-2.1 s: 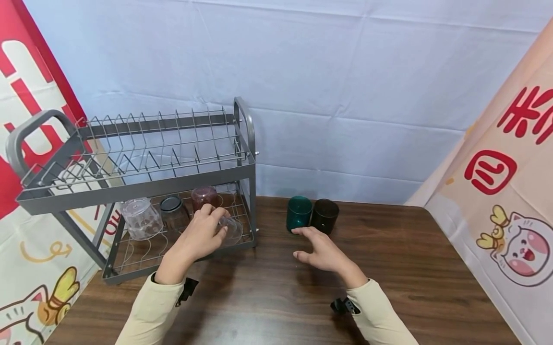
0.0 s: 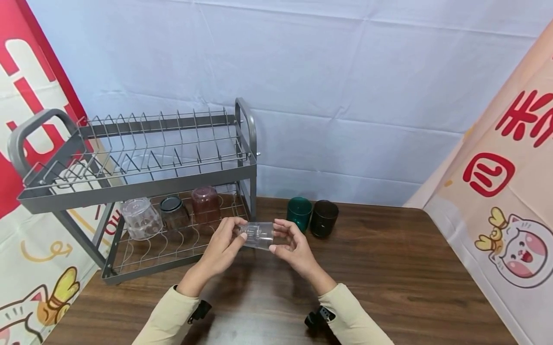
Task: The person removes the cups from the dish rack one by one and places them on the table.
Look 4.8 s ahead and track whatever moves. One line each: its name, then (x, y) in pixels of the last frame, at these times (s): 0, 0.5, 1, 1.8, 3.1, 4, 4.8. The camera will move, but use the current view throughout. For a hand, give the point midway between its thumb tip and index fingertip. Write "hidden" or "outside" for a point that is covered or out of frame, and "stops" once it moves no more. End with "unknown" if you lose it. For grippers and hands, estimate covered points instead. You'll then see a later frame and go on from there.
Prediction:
small clear glass: (257, 235) (263, 238) (265, 239) (284, 243) (318, 248) (332, 246) (340, 240)
left hand: (252, 229) (259, 235) (261, 240) (247, 235) (227, 228) (221, 217) (217, 202)
right hand: (280, 234) (279, 234) (281, 237) (295, 239) (323, 243) (336, 239) (344, 233)

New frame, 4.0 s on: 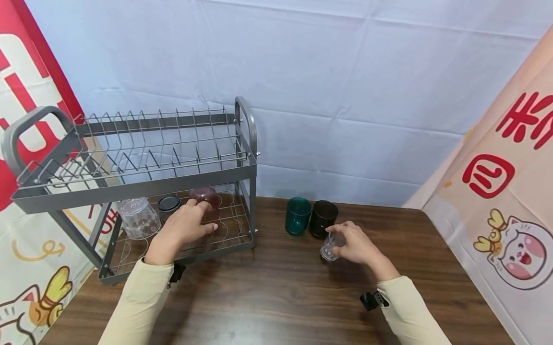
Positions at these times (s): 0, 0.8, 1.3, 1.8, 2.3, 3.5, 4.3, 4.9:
small clear glass: (332, 246) (340, 240) (343, 235) (344, 231) stops
left hand: (219, 217) (216, 201) (217, 197) (216, 197) (219, 196) (219, 194) stops
right hand: (336, 240) (344, 234) (346, 230) (347, 224) (346, 222) (346, 220) stops

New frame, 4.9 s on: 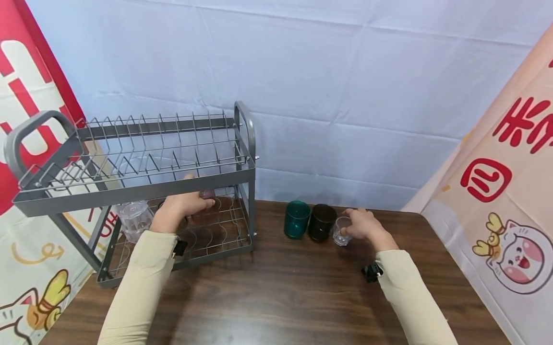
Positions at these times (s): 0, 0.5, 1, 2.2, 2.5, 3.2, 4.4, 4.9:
pink translucent cup: (206, 206) (207, 207) (209, 212) (221, 224) (223, 227) (235, 234) (254, 236) (261, 238)
left hand: (216, 193) (218, 199) (221, 207) (233, 217) (234, 218) (237, 227) (247, 229) (253, 232)
right hand: (348, 222) (349, 228) (347, 235) (327, 246) (321, 244) (309, 239) (297, 238) (289, 237)

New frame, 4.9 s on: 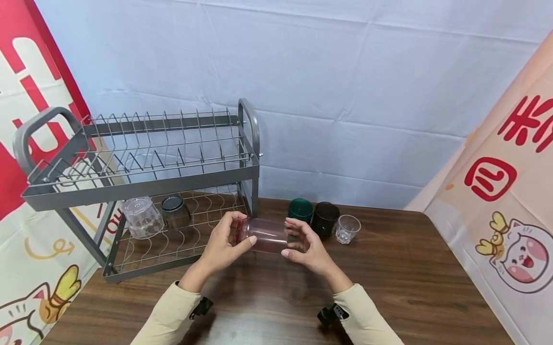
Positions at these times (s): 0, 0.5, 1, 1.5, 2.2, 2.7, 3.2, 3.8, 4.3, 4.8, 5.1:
pink translucent cup: (264, 235) (267, 235) (269, 235) (275, 236) (284, 236) (293, 236) stops
left hand: (256, 229) (259, 229) (260, 229) (260, 230) (247, 232) (236, 227) (225, 222) (216, 217) (210, 211) (202, 207) (199, 205)
right hand: (292, 235) (290, 233) (290, 234) (297, 234) (303, 230) (304, 228) (302, 227) (300, 226) stops

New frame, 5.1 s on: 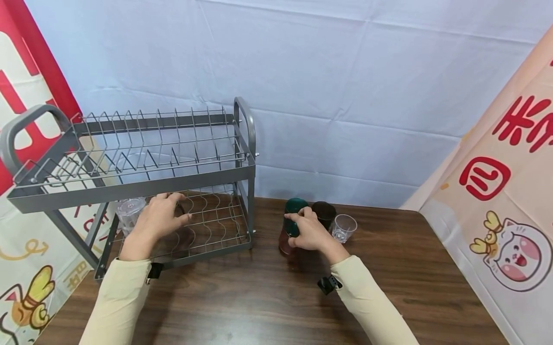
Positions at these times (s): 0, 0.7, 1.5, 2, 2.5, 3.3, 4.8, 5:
smoky gray cup: (175, 211) (174, 213) (175, 212) (177, 212) (178, 212) (182, 210) (202, 231) (207, 235)
left hand: (194, 206) (187, 205) (188, 203) (186, 202) (186, 200) (190, 198) (213, 223) (219, 226)
right hand: (293, 227) (292, 229) (292, 228) (294, 227) (295, 225) (296, 222) (300, 247) (296, 248)

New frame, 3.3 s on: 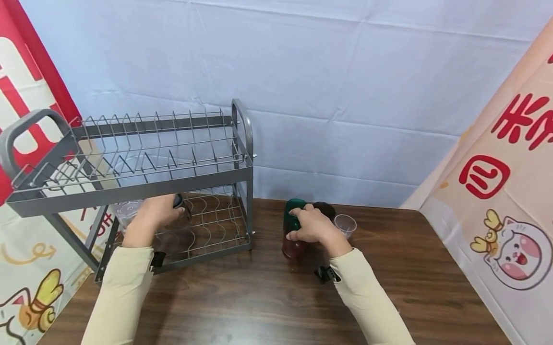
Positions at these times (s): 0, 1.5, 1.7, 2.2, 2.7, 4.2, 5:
smoky gray cup: (179, 212) (201, 231) (207, 235) (219, 238) (227, 243) (252, 241) (259, 244)
left hand: (190, 200) (212, 224) (218, 228) (229, 230) (238, 235) (248, 237) (253, 242)
right hand: (295, 223) (299, 247) (296, 249) (291, 251) (285, 254) (278, 241) (281, 239)

